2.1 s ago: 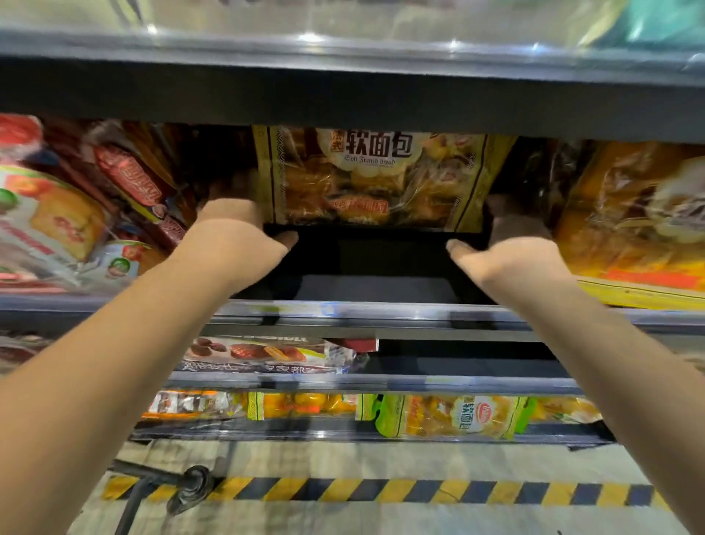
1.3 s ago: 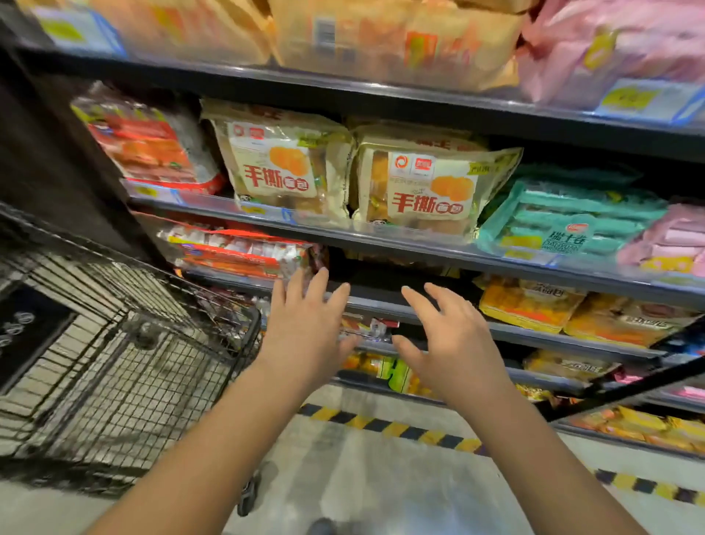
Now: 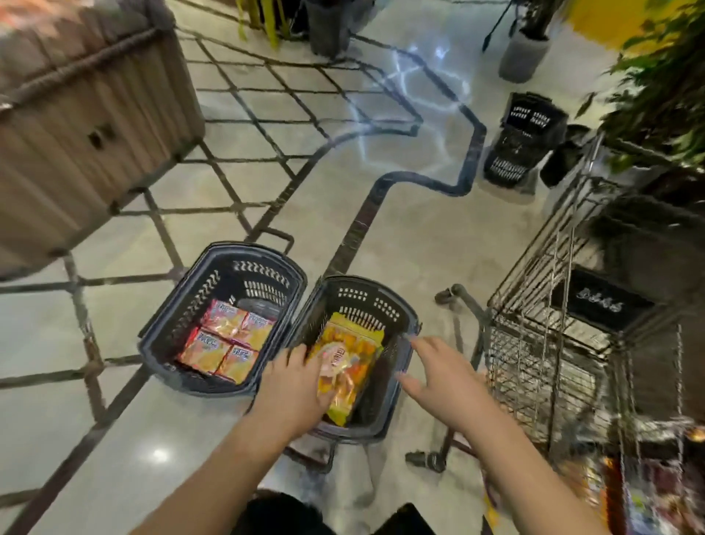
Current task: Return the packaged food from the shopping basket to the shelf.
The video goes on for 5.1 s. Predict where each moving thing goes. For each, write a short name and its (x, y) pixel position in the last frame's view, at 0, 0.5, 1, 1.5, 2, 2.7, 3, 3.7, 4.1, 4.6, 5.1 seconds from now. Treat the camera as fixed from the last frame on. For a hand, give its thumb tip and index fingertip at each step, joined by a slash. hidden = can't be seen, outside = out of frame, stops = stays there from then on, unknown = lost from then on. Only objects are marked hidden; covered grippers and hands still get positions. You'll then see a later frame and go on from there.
yellow-edged soft bread bag: (345, 364) (345, 364) (345, 364) (335, 361) (339, 360) (357, 281) (392, 218) (456, 223) (618, 427) outside outside
left hand: (337, 386)/(319, 349) (328, 370)/(301, 367) (329, 375)/(312, 403) (331, 376)/(320, 393) (332, 381)/(323, 390) (335, 306)/(310, 305) (340, 247)/(325, 230) (392, 218)/(378, 208) (519, 356)/(511, 342) outside outside
right hand: (396, 368)/(406, 328) (373, 330)/(371, 308) (362, 335)/(359, 322) (361, 343)/(355, 326) (360, 346)/(359, 341) (392, 283)/(394, 271) (433, 234)/(438, 219) (520, 263)/(538, 255) outside unknown

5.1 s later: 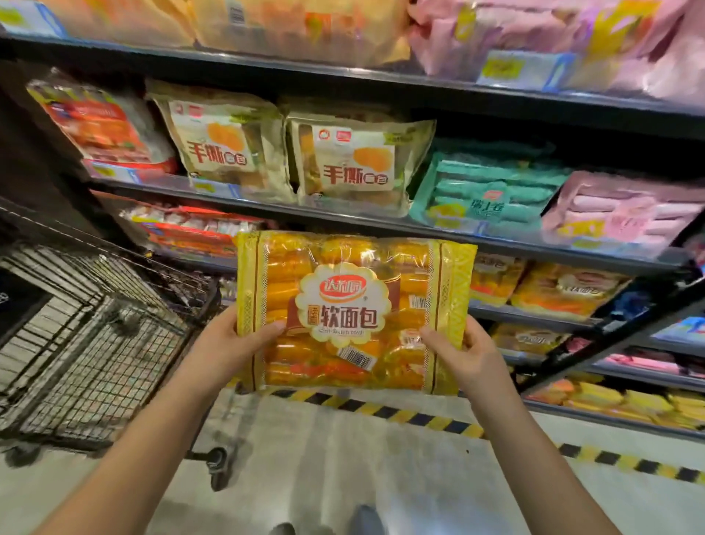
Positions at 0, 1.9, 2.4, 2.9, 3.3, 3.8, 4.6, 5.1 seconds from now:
yellow-edged soft bread bag: (350, 313) (355, 274) (354, 257) (354, 246) (352, 247) (346, 251) stops
left hand: (282, 323)/(280, 311) (318, 265)/(310, 258) (318, 246)/(318, 244) (311, 234)/(309, 231) (311, 235)/(303, 233) (319, 274)/(312, 247) (255, 298)/(253, 246) outside
right hand: (422, 325)/(429, 311) (404, 283)/(413, 270) (403, 259)/(408, 265) (403, 253)/(410, 255) (402, 253)/(407, 259) (376, 286)/(389, 255) (280, 299)/(283, 251) (64, 493)/(45, 432)

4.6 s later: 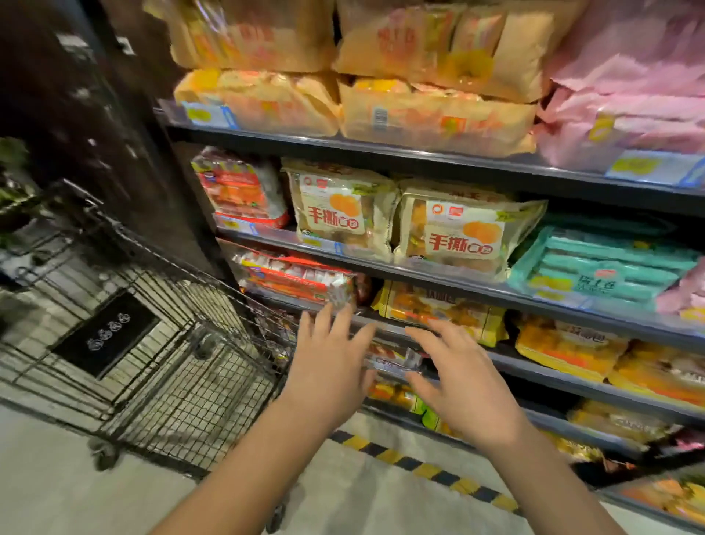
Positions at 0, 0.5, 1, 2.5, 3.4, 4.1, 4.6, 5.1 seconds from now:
left hand: (378, 362)/(376, 311) outside/(150, 527) outside outside outside outside outside unknown
right hand: (402, 365)/(404, 318) (224, 534)/(204, 470) outside outside outside outside outside outside

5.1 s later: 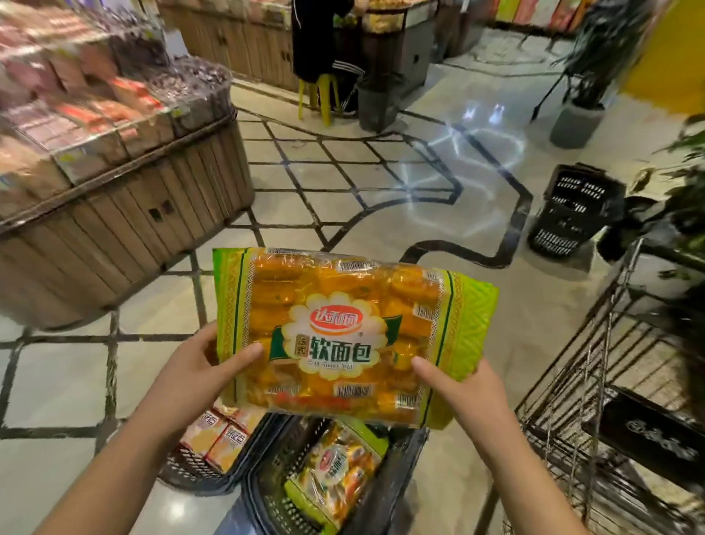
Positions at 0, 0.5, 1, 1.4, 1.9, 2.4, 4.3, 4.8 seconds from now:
green-edged soft bread bag: (347, 339) (396, 500) hidden hidden hidden hidden hidden hidden
left hand: (261, 350)/(258, 328) (325, 415)/(343, 395) outside unknown
right hand: (415, 365)/(427, 343) outside unknown

